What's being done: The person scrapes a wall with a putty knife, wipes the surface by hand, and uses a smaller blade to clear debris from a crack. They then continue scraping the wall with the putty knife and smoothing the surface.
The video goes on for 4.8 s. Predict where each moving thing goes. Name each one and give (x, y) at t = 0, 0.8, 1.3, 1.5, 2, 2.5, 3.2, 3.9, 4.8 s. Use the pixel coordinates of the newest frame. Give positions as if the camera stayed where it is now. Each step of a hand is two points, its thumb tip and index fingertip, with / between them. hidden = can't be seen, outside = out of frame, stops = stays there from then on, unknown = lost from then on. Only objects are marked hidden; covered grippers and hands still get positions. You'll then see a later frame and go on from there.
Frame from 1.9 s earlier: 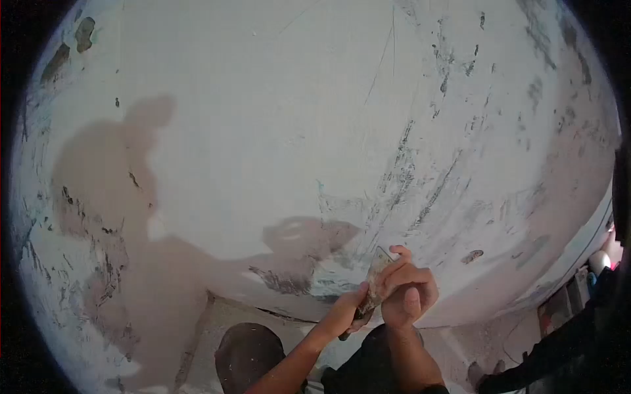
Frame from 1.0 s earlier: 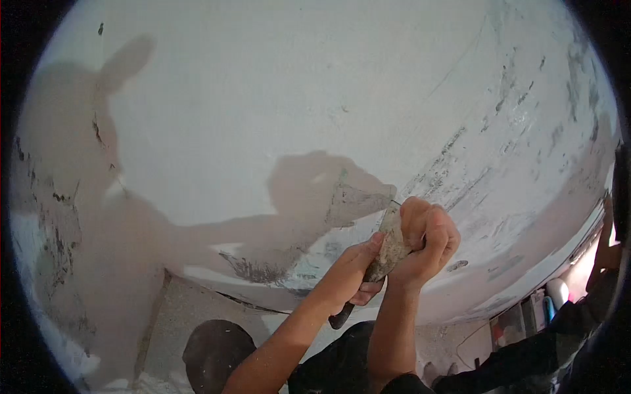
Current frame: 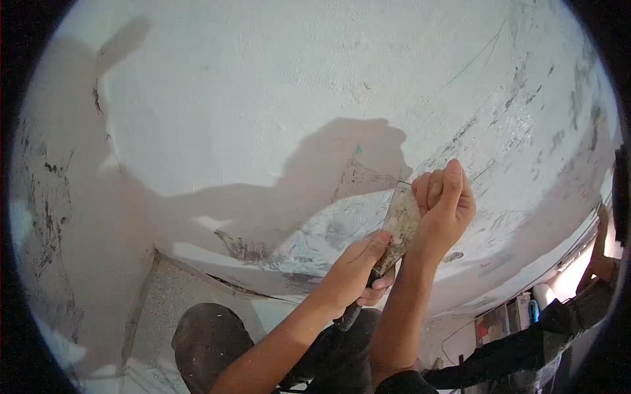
metal putty knife with black handle: (390, 250) (391, 254) (403, 253) (407, 252) (411, 251) (426, 248) (406, 262) (393, 241) (396, 247)
left hand: (386, 229)/(394, 259) (388, 230)/(396, 254) (403, 229)/(410, 250) (406, 228)/(413, 249) (405, 227)/(416, 247) (422, 218)/(429, 243) (403, 243)/(409, 254) (385, 231)/(391, 234) (393, 233)/(393, 235)
right hand: (456, 161)/(438, 196) (457, 160)/(439, 200) (466, 147)/(452, 187) (466, 142)/(454, 181) (469, 137)/(460, 182) (474, 117)/(474, 164) (461, 229)/(464, 204) (416, 206)/(399, 205) (422, 206)/(406, 207)

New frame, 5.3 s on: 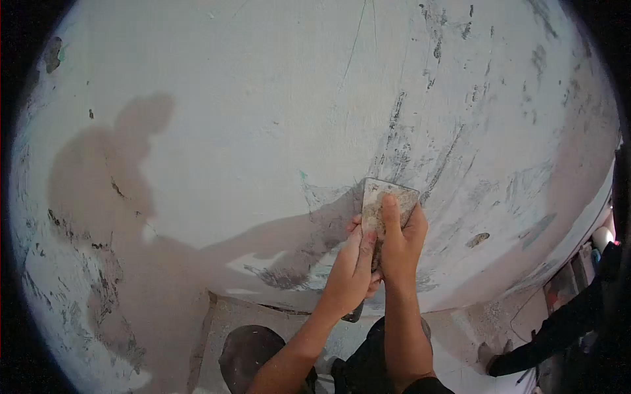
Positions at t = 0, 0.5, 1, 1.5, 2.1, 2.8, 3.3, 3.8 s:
metal putty knife with black handle: (379, 242) (379, 246) (378, 246) (379, 245) (370, 266) (355, 281) (358, 289) (413, 331)
left hand: (368, 232)/(380, 229) (370, 241)/(381, 236) (369, 238)/(379, 237) (368, 236)/(383, 238) (362, 268)/(361, 266) (301, 278)/(308, 241) (308, 281)/(316, 271) (368, 317)/(382, 312)
right hand: (392, 195)/(380, 200) (388, 202)/(376, 210) (387, 200)/(377, 206) (387, 200)/(378, 207) (352, 293)/(352, 262) (373, 293)/(374, 275) (516, 319)/(520, 308) (544, 366)/(543, 358)

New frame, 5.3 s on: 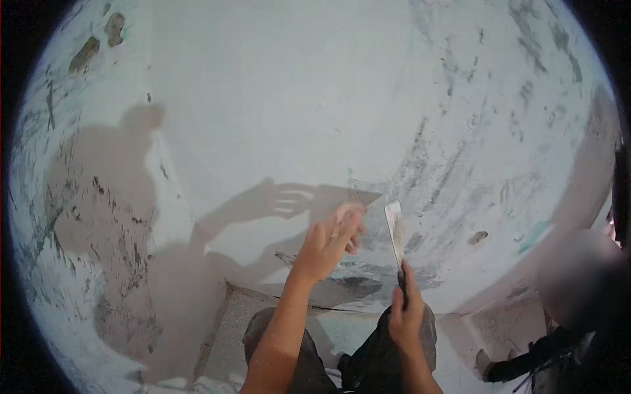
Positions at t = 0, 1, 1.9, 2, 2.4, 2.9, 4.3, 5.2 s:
metal putty knife with black handle: (399, 254) (386, 231) (389, 228) (390, 226) (384, 226) (388, 222) (400, 188) (414, 167)
left hand: (360, 218)/(365, 218) (392, 191)/(380, 201) (402, 196)/(400, 183) (410, 193)/(407, 189) (391, 190)/(384, 212) (400, 179)/(389, 206) (422, 125)/(406, 161) (438, 91)/(427, 130)
right hand: (396, 289)/(405, 262) (380, 262)/(388, 239) (374, 258)/(376, 242) (371, 259)/(374, 242) (371, 259)/(377, 239) (370, 258)/(377, 237) (370, 226)/(380, 205) (383, 207)/(393, 184)

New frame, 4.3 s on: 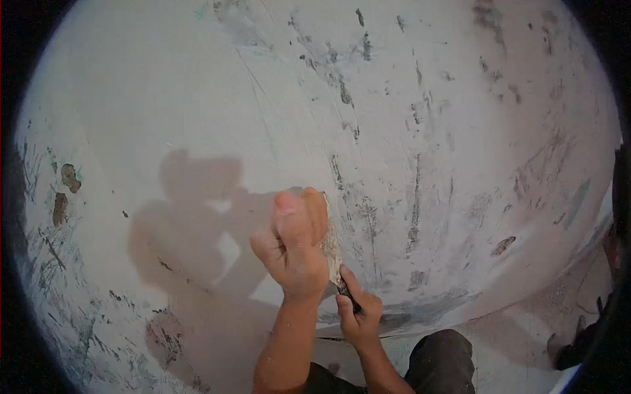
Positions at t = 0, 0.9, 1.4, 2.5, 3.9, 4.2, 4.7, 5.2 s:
metal putty knife with black handle: (334, 260) (331, 240) (298, 207) (474, 298) (296, 194) (285, 179) (438, 63) hidden
left hand: (282, 203)/(303, 245) (261, 146)/(286, 211) (209, 60)/(229, 139) (305, 339)/(303, 317) (276, 136)/(280, 129) (264, 113)/(268, 118) (155, 11)/(218, 2) (260, 231)/(236, 178)
right hand: (334, 294)/(341, 267) (334, 277)/(341, 245) (302, 247)/(314, 207) (471, 332)/(481, 302) (315, 250)/(310, 200) (304, 237)/(293, 184) (445, 158)/(444, 67) (480, 385)/(483, 377)

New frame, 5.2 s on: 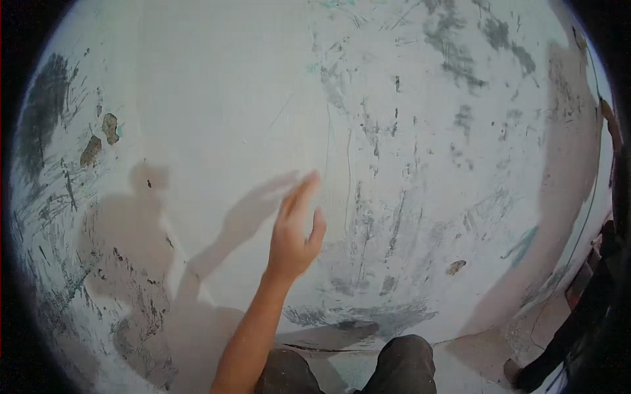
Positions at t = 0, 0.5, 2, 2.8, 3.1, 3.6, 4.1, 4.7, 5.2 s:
metal putty knife with black handle: hidden hidden (380, 283) (373, 268) (375, 273) (370, 268) stops
left hand: (319, 212)/(315, 178) (368, 172)/(358, 128) (334, 320)/(338, 312) (339, 318)/(341, 312) (336, 318)/(338, 312) (333, 321)/(334, 317) stops
right hand: outside/(439, 392) (439, 392)/(441, 387) (378, 304)/(398, 278) (370, 290)/(388, 261) (371, 292)/(389, 263) (367, 289)/(385, 262) (370, 290)/(386, 262) stops

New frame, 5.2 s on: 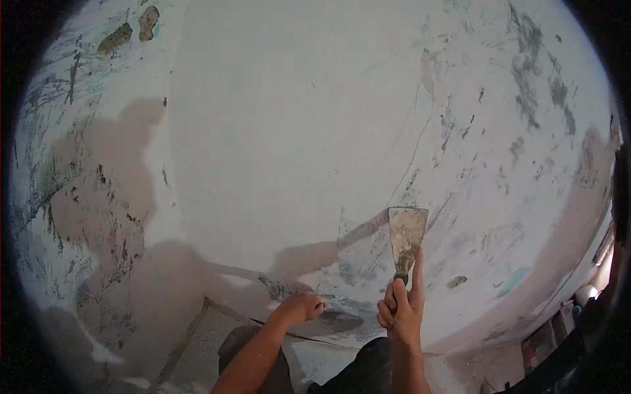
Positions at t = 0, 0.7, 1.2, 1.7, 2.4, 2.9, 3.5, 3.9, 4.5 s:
metal putty knife with black handle: (404, 259) (403, 257) (402, 253) (399, 257) (405, 249) (407, 249) (416, 246) stops
right hand: (401, 277)/(419, 254) (400, 276)/(416, 253) (399, 273)/(416, 250) (395, 274)/(413, 249) (400, 270)/(418, 248) (403, 271)/(419, 246) (413, 265)/(428, 239) stops

